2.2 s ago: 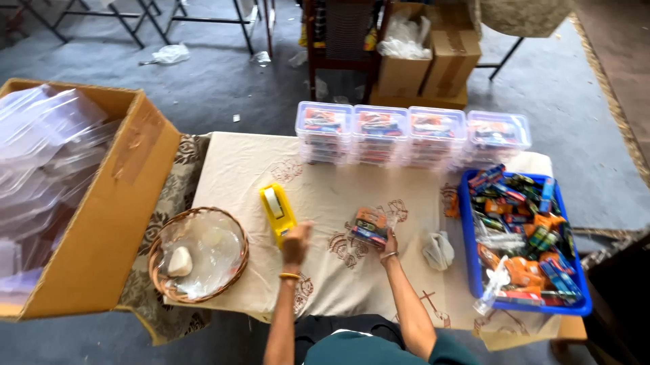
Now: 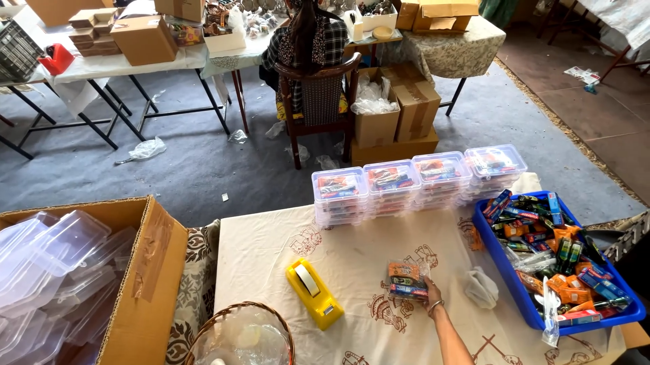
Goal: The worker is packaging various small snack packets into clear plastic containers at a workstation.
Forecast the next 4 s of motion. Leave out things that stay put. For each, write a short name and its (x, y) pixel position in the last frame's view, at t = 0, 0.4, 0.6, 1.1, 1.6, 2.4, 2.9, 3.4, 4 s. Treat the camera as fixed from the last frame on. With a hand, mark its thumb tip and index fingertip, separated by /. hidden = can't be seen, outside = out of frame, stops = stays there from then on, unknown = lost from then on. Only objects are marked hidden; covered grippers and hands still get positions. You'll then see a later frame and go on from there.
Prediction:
clear bag of snack packets: (407, 281) (408, 278) (408, 278) (413, 280) (428, 293) (431, 292) (437, 296) (450, 270) (415, 291)
clear plastic container with lid: hidden hidden hidden (160, 281) (380, 293) (392, 285) (400, 293) (404, 287) (409, 278)
right hand: (425, 273)/(420, 276) (426, 272)/(421, 273) (426, 272)/(421, 274) (431, 272)/(424, 274) (445, 283)/(435, 284) (446, 282)/(439, 284) (453, 285)/(447, 286) (474, 266)/(466, 263) (427, 275)/(422, 277)

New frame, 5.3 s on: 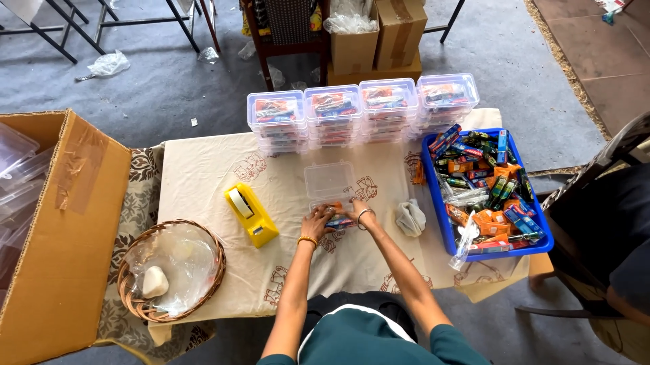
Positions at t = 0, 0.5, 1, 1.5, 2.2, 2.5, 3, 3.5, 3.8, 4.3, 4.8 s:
clear bag of snack packets: (338, 215) (334, 213) (331, 215) (331, 215) (327, 217) (322, 216) (318, 212) (318, 212) (318, 212) (320, 203) (330, 213)
left hand: (334, 230)/(334, 208) (333, 226)/(336, 206) (326, 227)/(330, 202) (323, 218)/(331, 205) (318, 220)/(326, 204) (314, 220)/(309, 203) (320, 227)/(317, 207) (305, 211)/(299, 206) (297, 204)/(297, 203) (313, 211)/(301, 199) (321, 218)/(313, 200)
right hand: (341, 210)/(352, 200) (350, 218)/(338, 202) (346, 219)/(338, 201) (354, 226)/(326, 209) (347, 217)/(338, 205) (348, 221)/(341, 202) (349, 183)/(360, 179) (347, 199)/(348, 189) (349, 213)/(349, 196) (347, 222)/(348, 201) (353, 200)/(357, 193)

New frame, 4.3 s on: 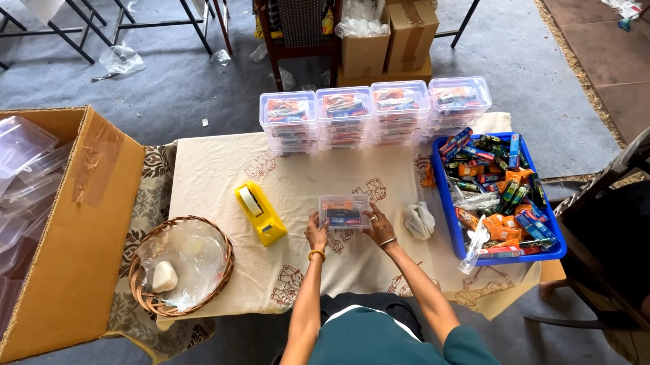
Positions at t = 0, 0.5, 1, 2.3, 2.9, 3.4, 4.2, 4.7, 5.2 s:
clear bag of snack packets: (343, 214) (353, 223) (361, 220) (353, 214) (353, 215) (352, 213) (355, 229) (319, 195) (291, 112)
clear plastic container with lid: (343, 212) (350, 216) (354, 215) (351, 213) (352, 213) (352, 211) (355, 228) (321, 196) (295, 113)
left hand: (328, 220)/(316, 207) (336, 227)/(329, 209) (337, 224)/(333, 205) (340, 215)/(337, 198) (338, 214)/(337, 198) (340, 216)/(337, 199) (332, 237)/(327, 238) (301, 211)/(293, 202) (274, 115)/(257, 111)
right hand: (361, 232)/(363, 211) (368, 210)/(373, 203) (364, 223)/(370, 204) (365, 209)/(371, 197) (364, 210)/(371, 198) (364, 212)/(374, 195) (376, 225)/(367, 228) (357, 236)/(341, 238) (348, 236)/(341, 240)

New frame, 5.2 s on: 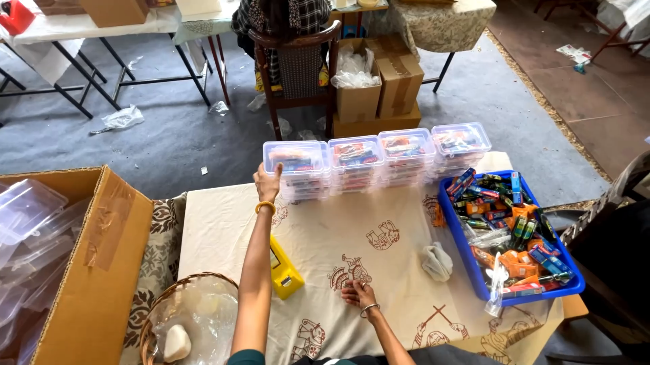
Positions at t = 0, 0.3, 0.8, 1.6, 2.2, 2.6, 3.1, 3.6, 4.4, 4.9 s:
green and black snack packet: hidden hidden hidden hidden hidden (380, 272) (381, 243) stops
blue snack packet: hidden hidden hidden hidden hidden hidden (479, 200) (474, 205) (378, 253) (378, 253)
left hand: (279, 163)/(262, 160) (303, 177)/(279, 147) (299, 173)/(285, 144) (341, 291)/(325, 272) (346, 289)/(330, 273) (349, 288)/(333, 273) (351, 287)/(336, 271) (353, 282)/(339, 266) (348, 285)/(334, 270) (348, 288)/(334, 272)
right hand: (355, 278)/(347, 283) (352, 280)/(345, 283) (351, 279)/(344, 283) (389, 282)/(388, 277) (482, 242)/(488, 234) (392, 260)/(389, 257) (462, 209)/(464, 201) (465, 214)/(479, 209) (431, 237)/(433, 234) (488, 234)/(500, 227)

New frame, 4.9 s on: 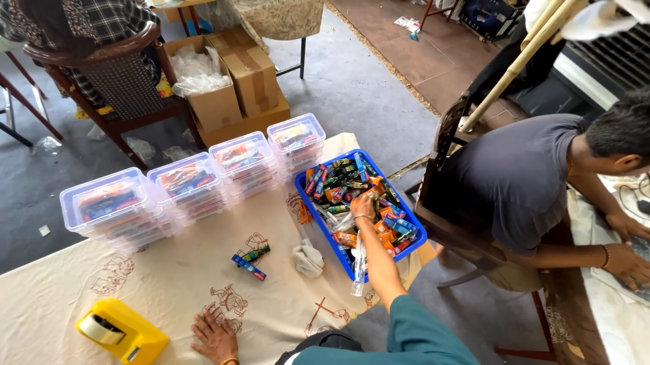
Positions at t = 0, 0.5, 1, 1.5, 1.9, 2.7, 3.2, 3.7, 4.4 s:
white cloth: (308, 259) (308, 259) (308, 259) (319, 275) (327, 266) (250, 250) (249, 268) (250, 246) (232, 264)
blue snack packet: (249, 268) (249, 268) (249, 268) (249, 272) (250, 267) (238, 274) (220, 261) (222, 251) (229, 253)
orange snack packet: (373, 197) (303, 222) (200, 310) stops
left hand: (225, 315)/(203, 305) (224, 316)/(202, 306) (227, 316)/(204, 305) (236, 280)/(243, 256) (236, 274)/(236, 266) (243, 283)/(237, 274) (222, 277)/(232, 274) (223, 273)/(218, 259) (230, 276)/(226, 263)
right hand: (358, 204)/(366, 195) (315, 221)/(311, 220) (266, 274)/(256, 269) (296, 284)/(305, 263) (312, 278)/(319, 261) (236, 252)/(251, 242) (247, 252)/(244, 252) (257, 233)/(262, 218) (231, 259)/(239, 246)

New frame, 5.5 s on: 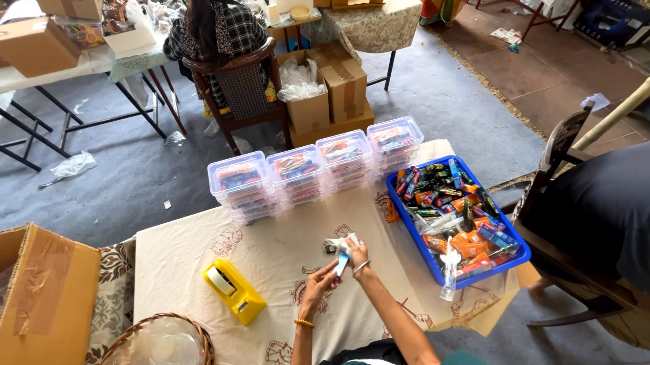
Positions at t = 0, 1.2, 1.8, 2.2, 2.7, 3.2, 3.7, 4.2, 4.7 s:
white cloth: (343, 246) (346, 255) (344, 259) (349, 258) (352, 259) (338, 291) (329, 289) (329, 278) (337, 266)
blue snack packet: (341, 265) (346, 269) (342, 270) (348, 270) (337, 266) (319, 278) (308, 274) (307, 285) (331, 279)
left hand: (334, 270)/(336, 258) (341, 276)/(336, 261) (340, 275)/(331, 260) (340, 278)/(331, 261) (325, 267)/(316, 255) (303, 267)/(309, 269) (316, 275)/(310, 275) (299, 280)/(310, 277) (329, 276)/(333, 278)
right hand: (346, 238)/(347, 235) (350, 247)/(346, 250) (346, 251)/(342, 254) (351, 251)/(348, 252) (346, 251)/(345, 253) (327, 273)/(324, 284) (327, 269)/(326, 283) (339, 264)/(334, 256) (333, 257)/(332, 260)

